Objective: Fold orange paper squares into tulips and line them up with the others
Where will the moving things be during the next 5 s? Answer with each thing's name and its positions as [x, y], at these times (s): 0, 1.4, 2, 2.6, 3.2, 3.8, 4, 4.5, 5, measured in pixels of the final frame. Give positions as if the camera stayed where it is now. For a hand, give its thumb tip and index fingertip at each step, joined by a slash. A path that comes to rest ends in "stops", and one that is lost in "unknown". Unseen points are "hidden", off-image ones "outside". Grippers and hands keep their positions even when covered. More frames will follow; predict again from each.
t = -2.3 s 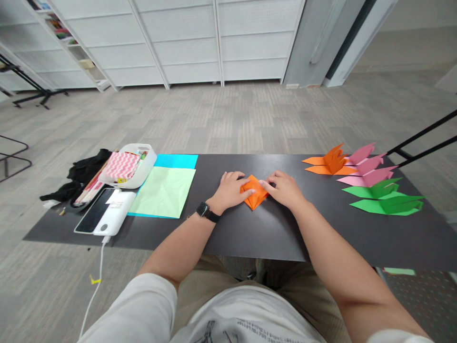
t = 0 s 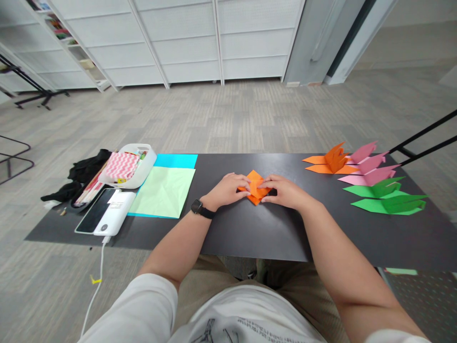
orange origami paper: [255, 188] [255, 195] [261, 196] [261, 193] [256, 186] [257, 184] stops
left hand: [249, 194]/[250, 194] [247, 187]/[246, 186] [248, 188]/[252, 169] [248, 187]/[253, 181] [243, 179]/[241, 181] [253, 191]/[243, 187] [253, 191]/[244, 187] [253, 191]/[249, 181] [254, 190]/[249, 169]
right hand: [262, 200]/[257, 190] [263, 184]/[256, 184] [264, 185]/[256, 179] [269, 178]/[263, 172] [266, 186]/[267, 188] [266, 183]/[265, 184] [266, 182]/[265, 184] [266, 181]/[264, 177] [257, 189]/[266, 161]

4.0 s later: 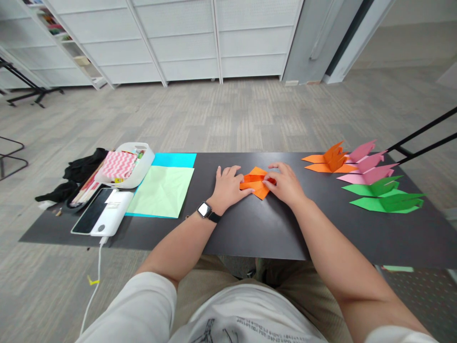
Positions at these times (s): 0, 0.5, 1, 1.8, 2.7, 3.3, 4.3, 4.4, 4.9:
left hand: [252, 190]/[243, 186] [252, 190]/[249, 180] [254, 189]/[249, 168] [253, 189]/[248, 168] [253, 188]/[247, 167] [243, 185]/[236, 165] [236, 184]/[237, 180] stops
right hand: [266, 181]/[265, 183] [265, 180]/[263, 176] [257, 188]/[266, 159] [268, 178]/[284, 157] [266, 180]/[260, 181] [256, 193]/[250, 189] [262, 188]/[258, 188] stops

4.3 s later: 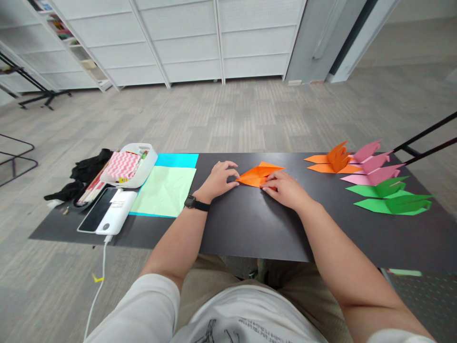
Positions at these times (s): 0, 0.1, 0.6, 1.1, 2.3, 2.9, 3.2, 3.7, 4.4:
orange origami paper: [258, 174] [258, 174] [258, 175] [257, 174] [251, 180] [253, 185] stops
left hand: [237, 184]/[239, 181] [236, 184]/[238, 182] [239, 184]/[239, 179] [240, 181]/[241, 172] [241, 177]/[242, 178] [246, 184]/[247, 185] [248, 187]/[249, 186] [248, 188]/[248, 182] [246, 185]/[248, 179]
right hand: [264, 189]/[260, 188] [264, 188]/[260, 188] [264, 188]/[260, 188] [264, 189]/[261, 189] [262, 186]/[258, 185] [262, 184]/[255, 185] [263, 182]/[256, 184] [258, 186]/[254, 184] [256, 188]/[251, 186]

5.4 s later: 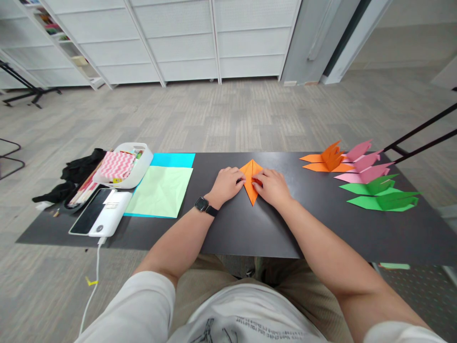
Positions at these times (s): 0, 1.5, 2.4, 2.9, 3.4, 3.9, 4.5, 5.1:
left hand: [244, 181]/[245, 182] [252, 195]/[250, 184] [242, 190]/[252, 187] [246, 185]/[249, 187] [242, 177]/[245, 178] [240, 174]/[244, 168] [253, 195]/[255, 183] [251, 191]/[251, 184]
right hand: [255, 183]/[252, 180] [255, 188]/[252, 180] [271, 180]/[261, 174] [263, 181]/[258, 177] [267, 183]/[259, 174] [268, 174]/[264, 173] [259, 180]/[260, 166] [269, 182]/[257, 173]

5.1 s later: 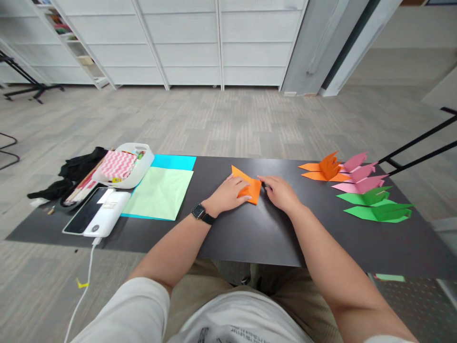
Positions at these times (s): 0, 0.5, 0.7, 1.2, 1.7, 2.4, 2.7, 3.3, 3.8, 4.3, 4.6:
left hand: [250, 197]/[251, 189] [244, 195]/[253, 191] [244, 196]/[255, 193] [247, 195]/[251, 194] [246, 197]/[253, 195] [249, 197]/[253, 199] [251, 202]/[253, 200] [251, 203]/[256, 195] [250, 200]/[253, 194] [249, 196]/[251, 191] [246, 191]/[250, 191]
right hand: [268, 188]/[256, 178] [261, 189]/[253, 186] [261, 189]/[254, 188] [260, 189]/[256, 190] [261, 187]/[258, 188] [261, 187]/[261, 187] [260, 187]/[261, 187] [260, 186]/[260, 187] [259, 183]/[259, 182] [254, 188]/[254, 188] [252, 193]/[255, 189]

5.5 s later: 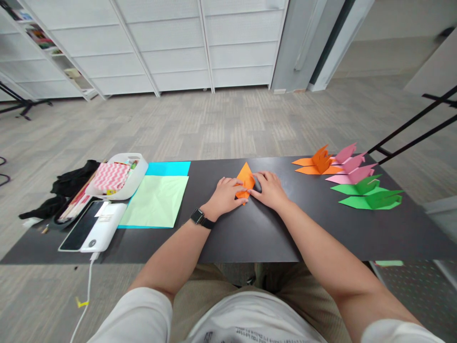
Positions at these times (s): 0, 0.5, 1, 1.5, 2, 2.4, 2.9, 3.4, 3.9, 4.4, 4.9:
left hand: [247, 200]/[247, 193] [247, 204]/[248, 196] [247, 204]/[248, 195] [248, 203]/[249, 187] [235, 188]/[241, 186] [236, 190]/[245, 186] [239, 187]/[244, 187] [240, 187]/[241, 187] [240, 187]/[240, 187] [241, 187]/[242, 181] [242, 187]/[242, 183]
right hand: [250, 190]/[252, 176] [255, 185]/[257, 173] [261, 178]/[262, 169] [251, 189]/[249, 187] [258, 185]/[253, 183] [259, 185]/[254, 183] [259, 185]/[254, 183] [253, 192]/[250, 192] [251, 196]/[247, 194] [252, 195]/[247, 192] [252, 193]/[246, 190]

